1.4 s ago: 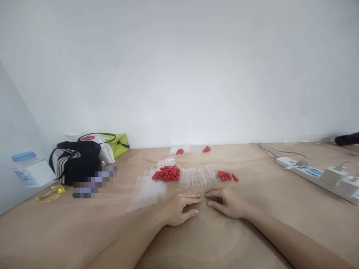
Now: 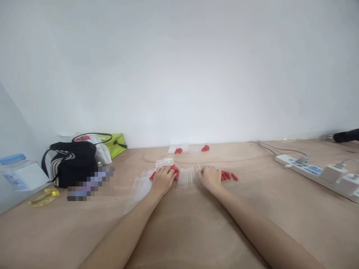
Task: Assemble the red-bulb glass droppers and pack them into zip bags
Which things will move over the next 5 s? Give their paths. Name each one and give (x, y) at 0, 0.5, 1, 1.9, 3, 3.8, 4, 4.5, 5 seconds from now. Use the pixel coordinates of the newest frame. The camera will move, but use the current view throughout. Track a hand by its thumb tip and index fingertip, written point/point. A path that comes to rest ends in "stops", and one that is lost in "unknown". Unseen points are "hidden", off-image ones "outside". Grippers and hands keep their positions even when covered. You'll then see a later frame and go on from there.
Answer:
red rubber bulb: (174, 175) (190, 183) (195, 189) (196, 195) (195, 199) (203, 168) (230, 160) (231, 165) (229, 166)
glass dropper tube: (200, 168) (216, 183) (209, 191) (206, 196) (205, 200) (215, 173) (237, 166) (235, 172) (235, 175)
left hand: (175, 173)/(176, 176) (185, 186)/(188, 178) (195, 193)/(201, 188) (198, 196)/(201, 199) (198, 200)/(200, 203) (192, 198)/(190, 176) (185, 191)/(188, 181) (187, 194)/(189, 190) (187, 193)/(189, 191)
right hand: (202, 171)/(204, 174) (218, 186)/(213, 184) (211, 192)/(206, 194) (209, 194)/(203, 196) (205, 197)/(205, 204) (217, 176)/(213, 179) (233, 165)/(232, 168) (232, 171)/(235, 170) (231, 176)/(235, 179)

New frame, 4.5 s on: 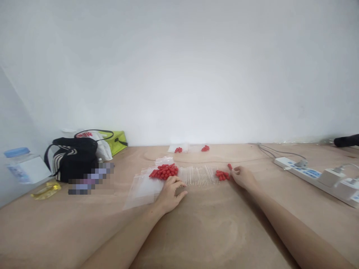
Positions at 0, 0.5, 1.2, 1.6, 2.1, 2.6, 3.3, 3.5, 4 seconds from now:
red rubber bulb: hidden hidden (236, 176) (236, 172) (234, 171) (211, 180) (204, 191) (205, 192) (208, 195)
glass dropper tube: hidden hidden hidden hidden hidden (192, 184) (196, 190) (197, 193) (198, 195)
left hand: (185, 193)/(187, 190) (185, 192)/(187, 191) (191, 172)/(187, 172) (190, 172)/(189, 170) unknown
right hand: (230, 172)/(234, 171) (229, 177)/(233, 180) (236, 172)/(236, 176) (230, 171)/(232, 173) (230, 171)/(230, 171) (211, 182)/(208, 181) (203, 193)/(199, 191) (204, 193)/(199, 193) (203, 198)/(201, 200)

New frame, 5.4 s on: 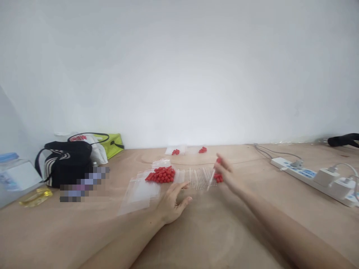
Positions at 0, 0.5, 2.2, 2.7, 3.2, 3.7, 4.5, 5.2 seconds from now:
red rubber bulb: (219, 161) (229, 167) (232, 168) stops
glass dropper tube: (211, 179) hidden (234, 179) stops
red rubber bulb: hidden hidden (206, 194) (205, 188) (203, 194) (204, 200) (203, 205) (232, 159)
glass dropper tube: hidden hidden hidden (190, 189) (193, 194) (195, 200) (194, 205) (234, 173)
left hand: (189, 198)/(191, 183) (188, 200)/(192, 191) unknown
right hand: (215, 164)/(215, 157) (226, 166)/(226, 164) (206, 199)/(204, 195) (207, 190)/(200, 187) (202, 198)/(195, 195) (201, 203)/(197, 204) (198, 207)/(198, 209) (230, 160)/(231, 158)

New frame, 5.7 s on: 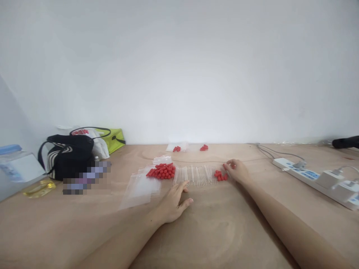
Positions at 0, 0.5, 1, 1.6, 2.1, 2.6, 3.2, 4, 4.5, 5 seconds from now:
red rubber bulb: hidden (228, 174) (231, 171) (216, 178) (203, 194) (204, 196) (205, 201) (205, 203) (211, 175) (229, 161)
glass dropper tube: hidden hidden hidden (196, 173) (194, 192) (195, 195) (197, 200) (196, 203) (200, 188) (232, 172)
left hand: (190, 200)/(190, 182) (185, 184)/(184, 183) (192, 169)/(188, 168) (195, 175)/(195, 177) (189, 193)/(192, 194) (190, 196)/(195, 195) (191, 200)/(197, 200) (193, 202)/(200, 203) (192, 196)/(195, 187) (188, 196)/(191, 193)
right hand: (226, 166)/(227, 166) (227, 175)/(224, 175) (226, 173)/(227, 175) (215, 181)/(213, 181) (203, 197)/(199, 196) (201, 199)/(197, 199) (201, 203)/(199, 204) (199, 205)/(199, 207) (207, 176)/(205, 170) (227, 163)/(227, 162)

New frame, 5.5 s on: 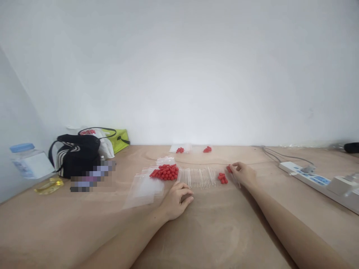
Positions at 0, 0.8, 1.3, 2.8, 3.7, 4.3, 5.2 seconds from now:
red rubber bulb: hidden (223, 179) (226, 191) (212, 191) (210, 197) (211, 203) (210, 196)
glass dropper tube: hidden hidden (208, 174) (200, 191) (201, 197) (202, 202) (201, 197)
left hand: (191, 198)/(195, 197) (187, 192)/(182, 196) (207, 173)/(204, 173) (191, 192)/(196, 195) (194, 199)/(201, 199) (197, 203)/(202, 205) (196, 199)/(201, 201)
right hand: (231, 167)/(231, 168) (220, 171)/(222, 174) (224, 192)/(223, 192) (208, 195)/(205, 195) (208, 199)/(205, 202) (206, 206)/(206, 207) (206, 199)/(205, 201)

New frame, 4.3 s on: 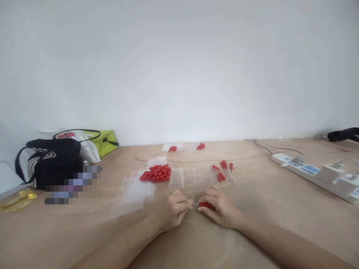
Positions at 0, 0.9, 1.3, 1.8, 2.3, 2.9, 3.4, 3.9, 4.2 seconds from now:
red rubber bulb: (205, 205) (203, 198) (203, 200) (234, 153) (228, 164) hidden hidden (229, 165) (229, 165)
glass dropper tube: (195, 205) (194, 199) (194, 201) (239, 167) (236, 173) hidden hidden (238, 176) (238, 176)
red rubber bulb: (215, 167) (215, 167) (215, 167) (215, 167) (215, 167) (215, 167) (217, 166) (209, 194) (211, 193)
left hand: (190, 206)/(196, 207) (189, 202)/(195, 202) (190, 203)/(196, 202) (190, 206)/(195, 195) (190, 207)/(195, 199) (190, 206)/(194, 203) (180, 189)/(182, 193) (183, 170)/(178, 172) (185, 171)/(175, 170)
right hand: (200, 208)/(200, 209) (200, 200)/(199, 203) (201, 202)/(198, 202) (232, 152)/(230, 153) (229, 160)/(228, 160) (219, 165)/(219, 164) (215, 163)/(215, 164) (209, 197)/(205, 196) (210, 195)/(204, 193)

